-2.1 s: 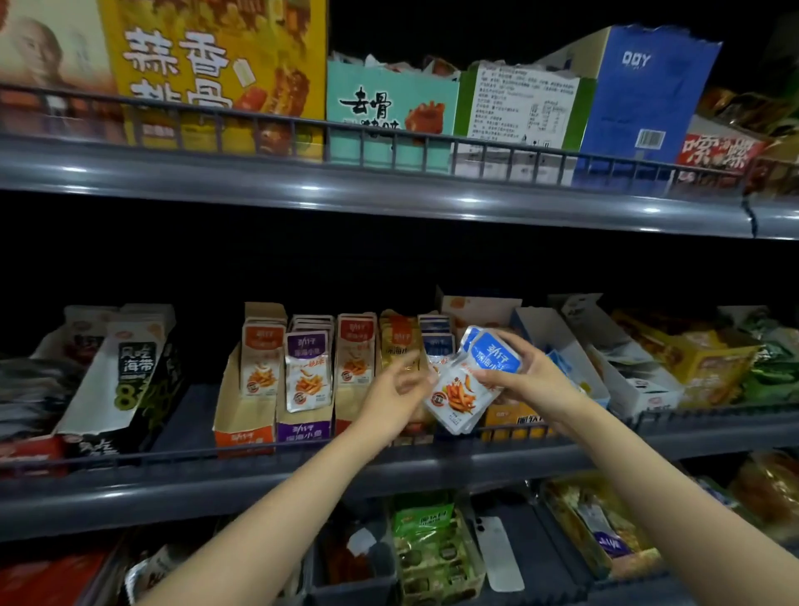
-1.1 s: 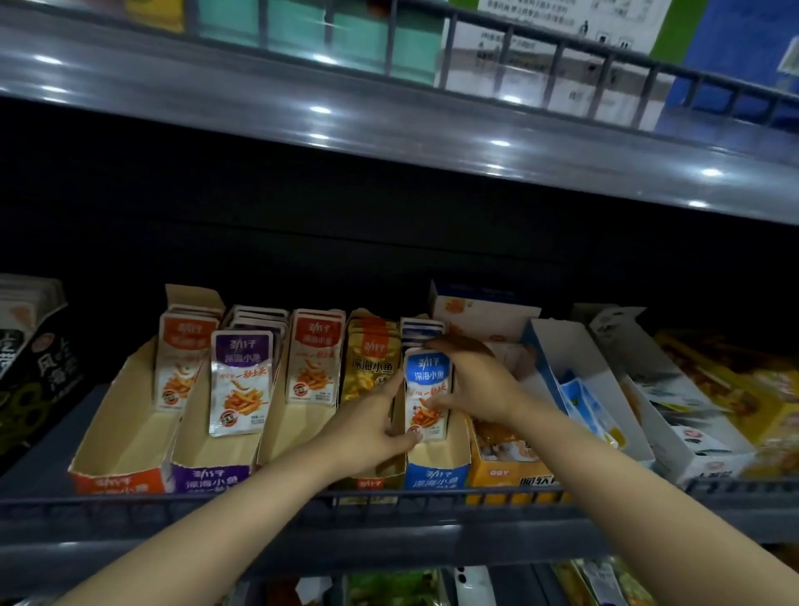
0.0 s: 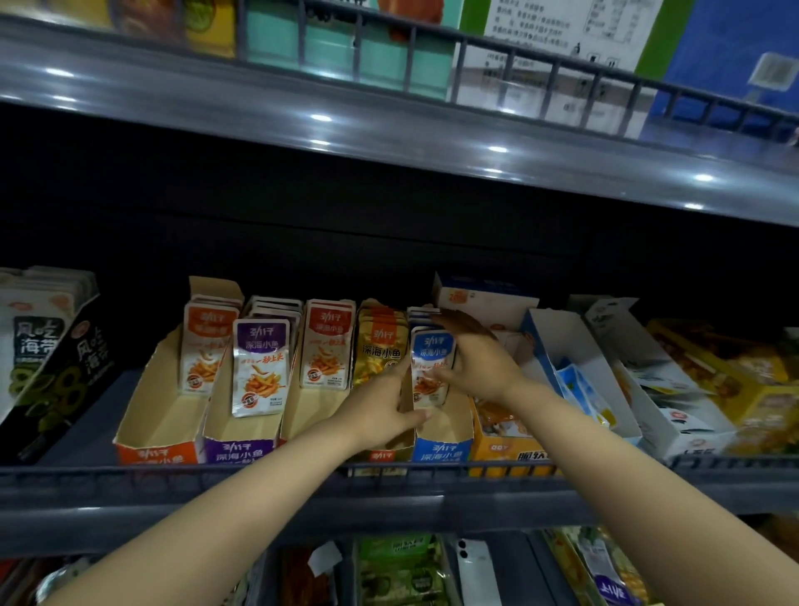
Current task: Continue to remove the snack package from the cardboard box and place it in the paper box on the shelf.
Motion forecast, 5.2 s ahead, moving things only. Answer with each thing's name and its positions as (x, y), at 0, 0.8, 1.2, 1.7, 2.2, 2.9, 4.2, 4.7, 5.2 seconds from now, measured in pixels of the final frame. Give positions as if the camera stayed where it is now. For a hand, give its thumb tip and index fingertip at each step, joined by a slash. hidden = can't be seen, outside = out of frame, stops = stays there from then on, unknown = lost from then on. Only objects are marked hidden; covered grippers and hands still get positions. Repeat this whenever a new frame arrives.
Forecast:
blue and white snack packets: hidden hidden outside outside outside outside outside (285, 542) (427, 410)
left hand: (437, 410)/(423, 345) outside/(290, 517) outside outside outside outside outside (257, 542)/(293, 521) (393, 402)/(408, 392)
right hand: (428, 370)/(431, 322) outside/(391, 503) outside outside outside outside outside/(311, 550) (322, 489)/(344, 424) (439, 397)/(450, 342)

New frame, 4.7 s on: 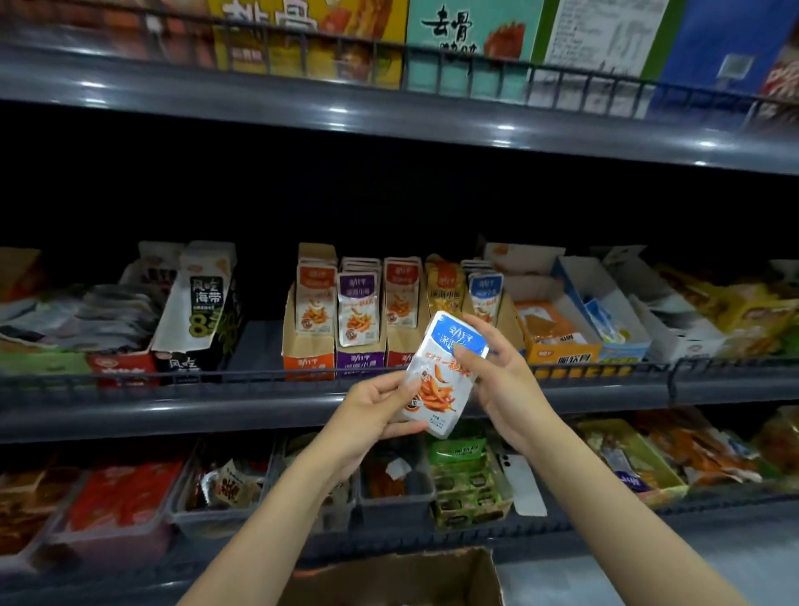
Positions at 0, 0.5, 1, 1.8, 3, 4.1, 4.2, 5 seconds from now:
blue and white snack packets: (441, 374) (503, 312) (507, 286) (485, 311) (487, 301) stops
left hand: (418, 381)/(431, 376) (481, 308)/(487, 305) (495, 310)/(479, 282) (488, 325)/(479, 285) (433, 450)/(414, 393) outside outside outside
right hand: (451, 352)/(458, 317) (510, 304)/(514, 269) (511, 276)/(510, 260) (487, 304)/(479, 270) (462, 464)/(456, 404) outside outside outside

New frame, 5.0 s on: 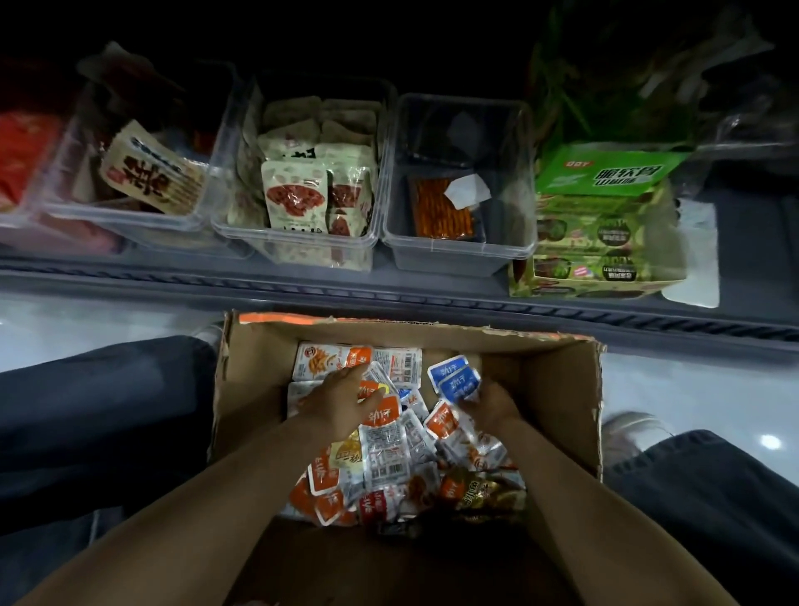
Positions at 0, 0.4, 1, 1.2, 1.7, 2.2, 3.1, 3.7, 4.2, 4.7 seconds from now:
blue and white snack packets: (462, 382) (460, 385) (614, 424) outside hidden hidden hidden hidden hidden hidden
left hand: (384, 388)/(366, 356) (399, 388)/(380, 359) (558, 387)/(568, 354) unknown
right hand: (454, 400)/(465, 389) (451, 403)/(457, 385) (607, 397)/(585, 358) unknown

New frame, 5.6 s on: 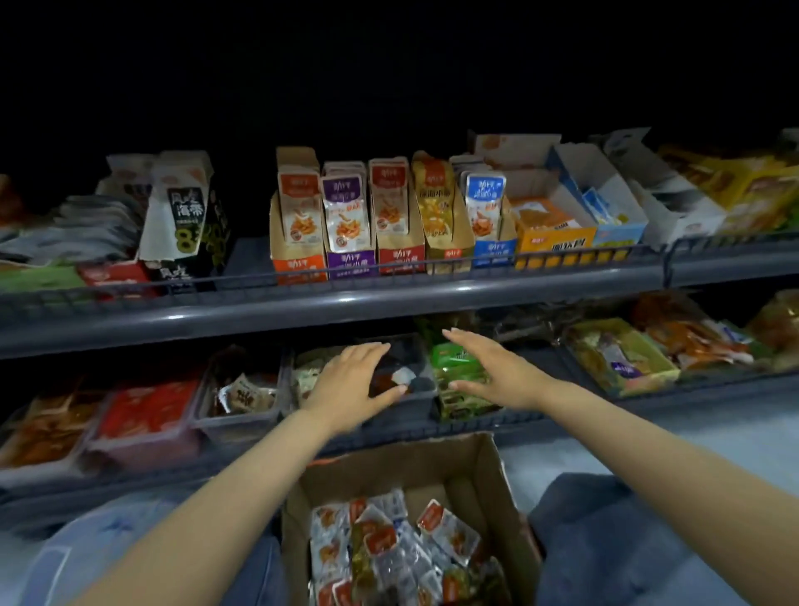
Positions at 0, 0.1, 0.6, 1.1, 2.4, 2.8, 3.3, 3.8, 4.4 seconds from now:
orange and white snack packets: (448, 531) (448, 531) (448, 531) (448, 531) (428, 530) (414, 527) (394, 474) (394, 395) (350, 295)
left hand: (405, 382)/(390, 337) (401, 414)/(386, 370) (370, 513)/(353, 485) (361, 533)/(350, 539) (380, 528)/(380, 545) (395, 502)/(386, 522) (402, 450)/(393, 473) (392, 407)/(389, 400) (342, 320)/(344, 305)
right hand: (449, 383)/(443, 329) (443, 414)/(440, 360) (429, 520)/(439, 487) (410, 550)/(410, 531) (427, 531)/(426, 531) (416, 533)/(411, 524) (401, 473)/(410, 469) (399, 370)/(401, 337) (360, 260)/(361, 231)

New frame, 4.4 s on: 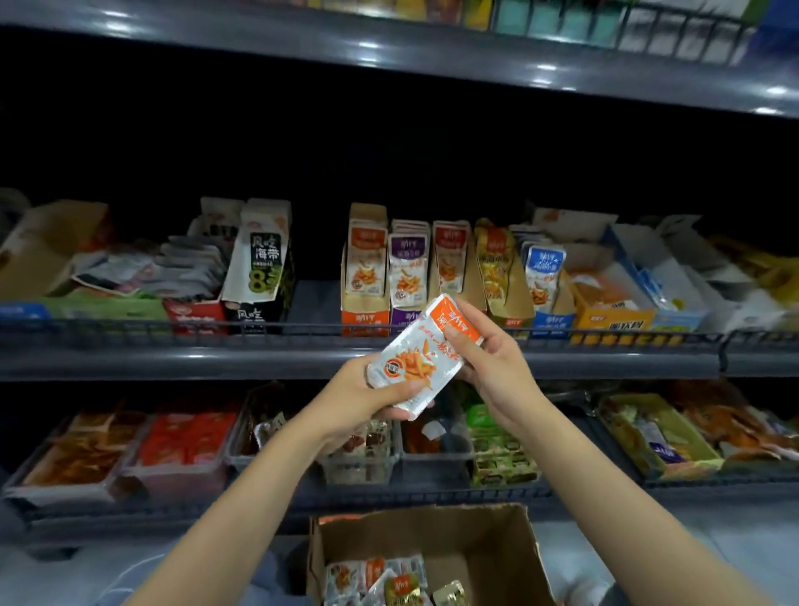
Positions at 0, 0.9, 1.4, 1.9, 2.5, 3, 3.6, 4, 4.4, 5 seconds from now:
orange and white snack packets: (424, 357) (382, 257) (381, 231) (367, 261) stops
left hand: (422, 386)/(422, 369) (358, 261)/(372, 265) (347, 246)/(335, 233) (351, 262)/(348, 241) (356, 265)/(346, 244) (375, 283)/(361, 254) (403, 472)/(389, 426) (388, 561)/(372, 526) (400, 586)/(380, 562) (404, 581)/(391, 591)
right hand: (444, 329)/(444, 299) (390, 242)/(392, 207) (376, 216)/(370, 186) (354, 247)/(349, 221) (366, 250)/(362, 218) (420, 282)/(417, 237) (458, 467)/(458, 414) (465, 563)/(467, 521) (469, 601)/(484, 586) outside

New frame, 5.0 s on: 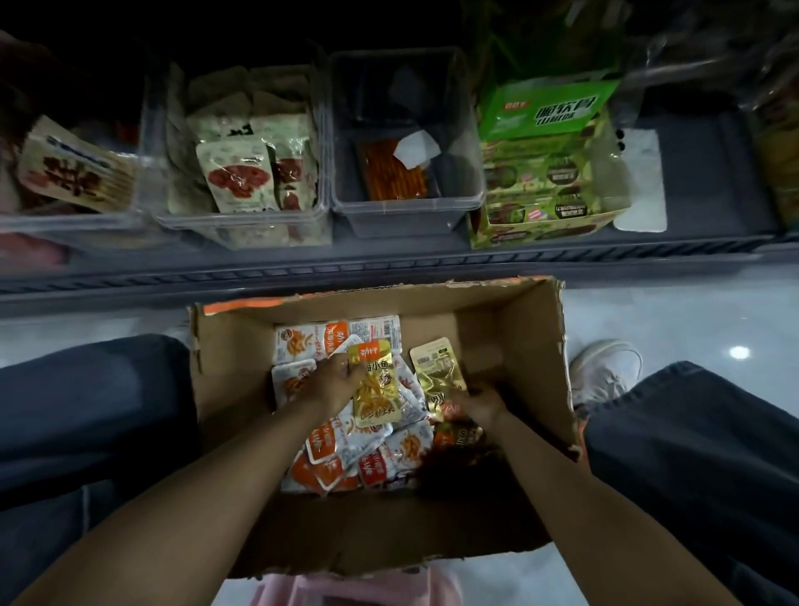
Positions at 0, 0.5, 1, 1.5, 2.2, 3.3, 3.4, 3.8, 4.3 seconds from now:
gold snack packets: (373, 384) (398, 378) (387, 374) (352, 332) (289, 336) hidden hidden hidden hidden
left hand: (366, 360)/(354, 362) (366, 352)/(366, 366) (390, 370)/(361, 358) (334, 306)/(333, 291) (344, 357)/(353, 222) unknown
right hand: (438, 386)/(454, 390) (422, 387)/(421, 384) (409, 379)/(415, 374) (430, 339)/(438, 322) (354, 195)/(349, 213) unknown

